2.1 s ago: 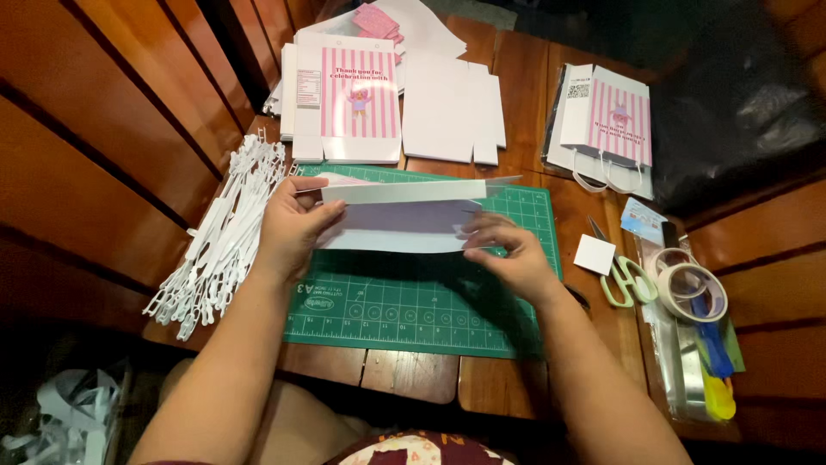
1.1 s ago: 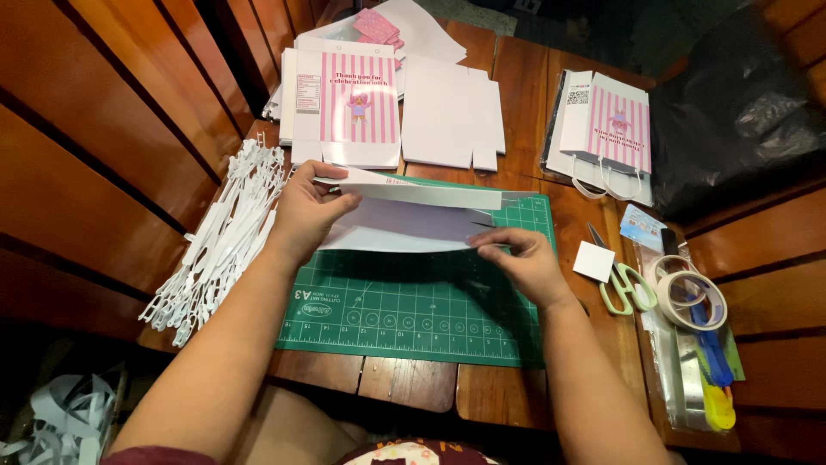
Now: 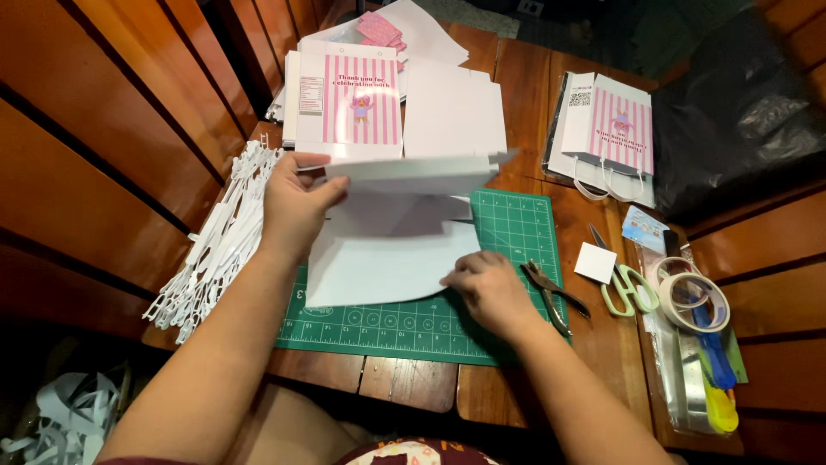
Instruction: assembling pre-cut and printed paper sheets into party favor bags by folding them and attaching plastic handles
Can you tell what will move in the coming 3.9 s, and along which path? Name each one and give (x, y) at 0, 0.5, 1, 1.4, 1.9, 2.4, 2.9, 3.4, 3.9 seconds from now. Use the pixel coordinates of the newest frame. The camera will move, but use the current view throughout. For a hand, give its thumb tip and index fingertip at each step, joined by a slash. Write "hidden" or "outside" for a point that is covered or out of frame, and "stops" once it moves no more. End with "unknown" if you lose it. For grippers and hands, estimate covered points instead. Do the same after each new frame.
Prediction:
left hand: (344, 184)/(324, 165) (335, 169)/(311, 154) (338, 176)/(315, 159) (341, 183)/(319, 166) (334, 205)/(314, 182) (333, 212)/(314, 185) (331, 224)/(318, 177) (392, 263)/(392, 257) (398, 249)/(402, 217)
right hand: (459, 286)/(448, 288) (438, 323)/(439, 323) (442, 294)/(439, 287) (449, 283)/(446, 274) (453, 242)/(454, 230) (459, 253)/(479, 217) (464, 248)/(485, 185) (470, 251)/(492, 195) (472, 251)/(492, 197)

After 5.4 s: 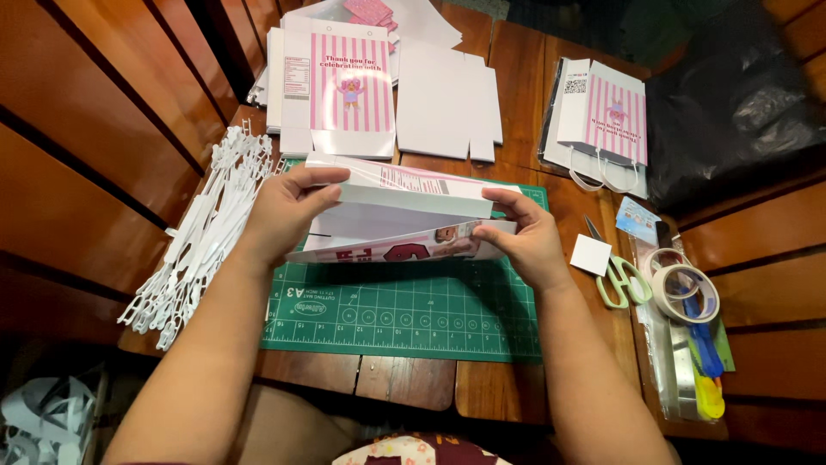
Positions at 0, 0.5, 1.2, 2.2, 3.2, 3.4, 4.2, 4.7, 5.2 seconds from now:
left hand: (338, 191)/(342, 174) (355, 218)/(350, 184) (358, 212)/(345, 174) (351, 208)/(336, 171) stops

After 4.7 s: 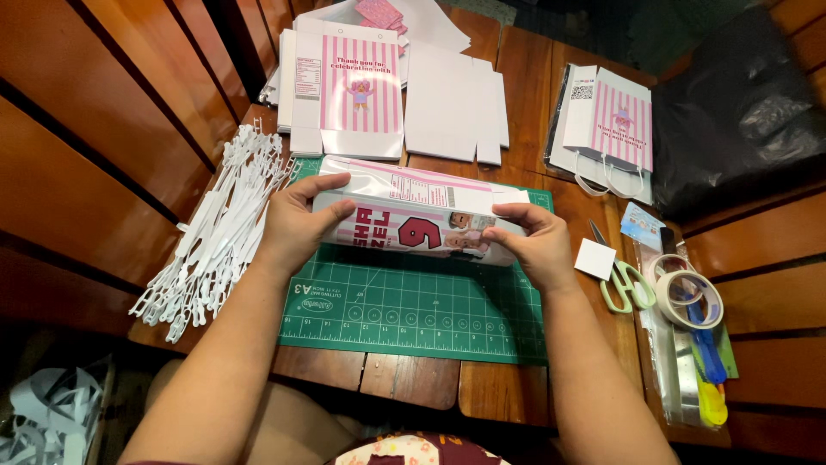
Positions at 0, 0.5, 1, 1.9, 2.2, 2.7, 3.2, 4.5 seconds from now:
pink-striped printed paper bag: (417, 212) (416, 212) (416, 211) (417, 210) (418, 210) (416, 211) (418, 210) (395, 200)
left hand: (360, 207)/(348, 179) (359, 208)/(347, 180) (359, 210)/(347, 181) (358, 209)/(347, 181) (359, 209)/(347, 181) (360, 209)/(346, 182) (361, 210)/(344, 184) (433, 141)/(463, 62)
right hand: (486, 232)/(500, 206) (484, 232)/(498, 206) (484, 231)/(498, 205) (484, 232)/(499, 207) (483, 232)/(498, 207) (483, 233)/(496, 207) (483, 231)/(496, 208) (459, 201)/(458, 191)

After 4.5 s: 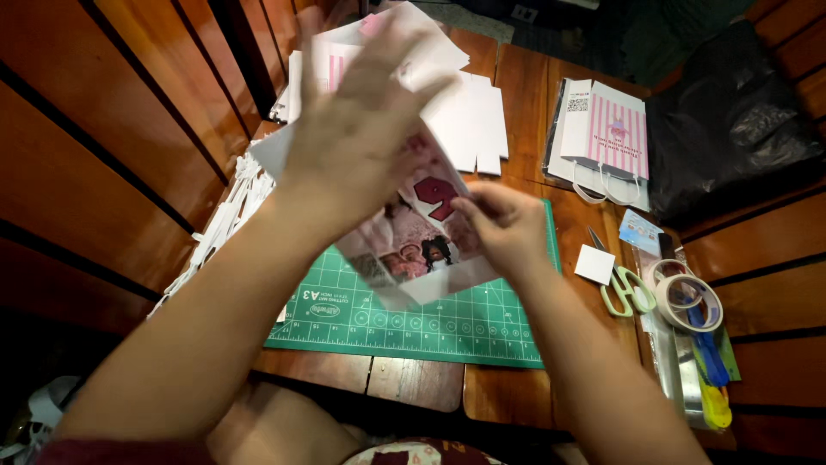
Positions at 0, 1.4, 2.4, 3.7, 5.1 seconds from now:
pink-striped printed paper bag: (394, 207) (372, 240) (383, 260) stops
left hand: (427, 150)/(451, 77) (371, 312)/(394, 285) (441, 242)/(436, 214) (408, 240)/(416, 208) (380, 366)/(353, 318)
right hand: (454, 207)/(453, 197) (427, 242)/(453, 209) (434, 321)/(432, 294) (419, 230)/(422, 207) (318, 257)/(343, 206)

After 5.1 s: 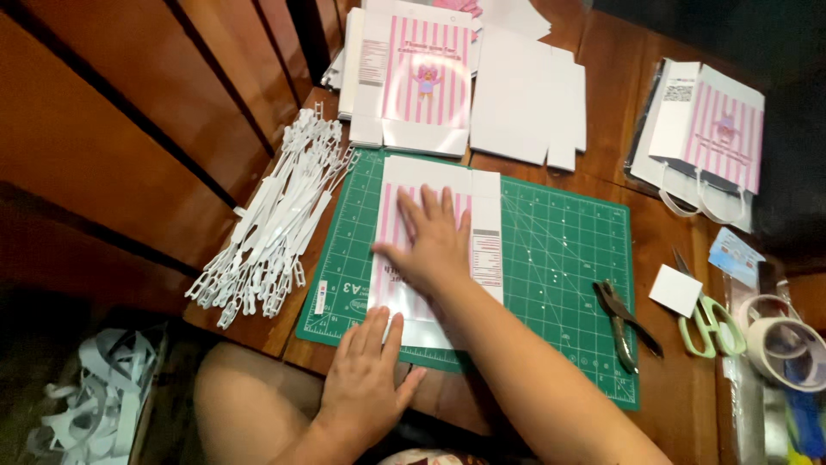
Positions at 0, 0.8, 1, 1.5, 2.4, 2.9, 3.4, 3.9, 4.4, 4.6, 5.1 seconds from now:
left hand: (422, 370)/(399, 315) (421, 369)/(398, 313) (422, 368)/(399, 313) (422, 368)/(398, 314) (422, 369)/(399, 314) (423, 367)/(398, 314) (427, 325)/(400, 320) (462, 272)/(455, 227) (470, 282)/(454, 228) (475, 283)/(456, 227) (476, 279)/(468, 231)
right hand: (369, 245)/(399, 190) (367, 203)/(404, 145) (358, 229)/(401, 161) (370, 194)/(405, 141) (407, 266)/(414, 227) (415, 289)/(446, 239) (451, 209)/(483, 179) (461, 259)/(478, 226) (453, 256)/(480, 213) (463, 231)/(490, 190) (476, 317)/(485, 277)

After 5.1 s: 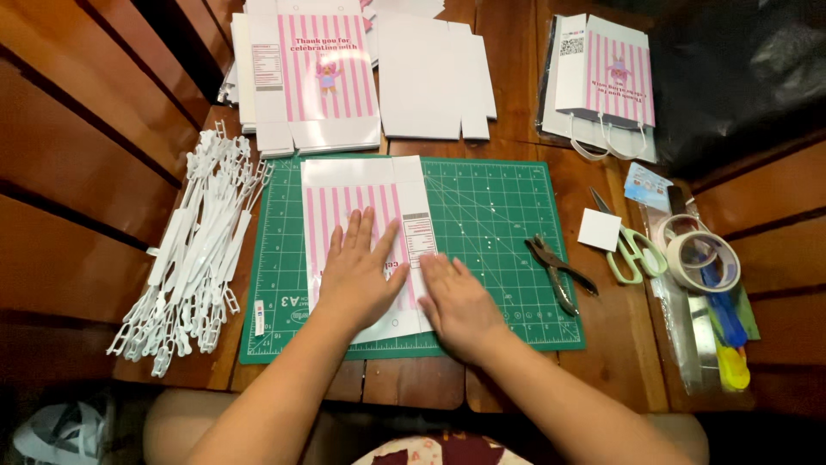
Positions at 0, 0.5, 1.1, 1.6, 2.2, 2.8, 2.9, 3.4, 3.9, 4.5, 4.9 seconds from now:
pink-striped printed paper bag: (368, 247) (371, 247) (371, 247) (375, 251) (364, 265) (371, 253) (376, 250) (376, 260) (381, 251) stops
left hand: (408, 266)/(393, 221) (432, 231)/(429, 196) (444, 279)/(447, 245) (334, 273)/(300, 254) (255, 240)/(344, 215) (289, 235)/(356, 221) (284, 236)/(348, 226) (333, 224)/(333, 236) (348, 235)/(325, 202) (358, 242)/(353, 211) (367, 311)/(364, 268)
right hand: (417, 301)/(419, 261) (425, 337)/(425, 299) (432, 333)/(425, 297) (440, 262)/(446, 246) (446, 246)/(439, 220) (391, 267)/(426, 216) (392, 265)/(417, 223) (413, 254)/(410, 241) (418, 248)/(425, 219) (399, 219)/(414, 189) (400, 220)/(416, 189)

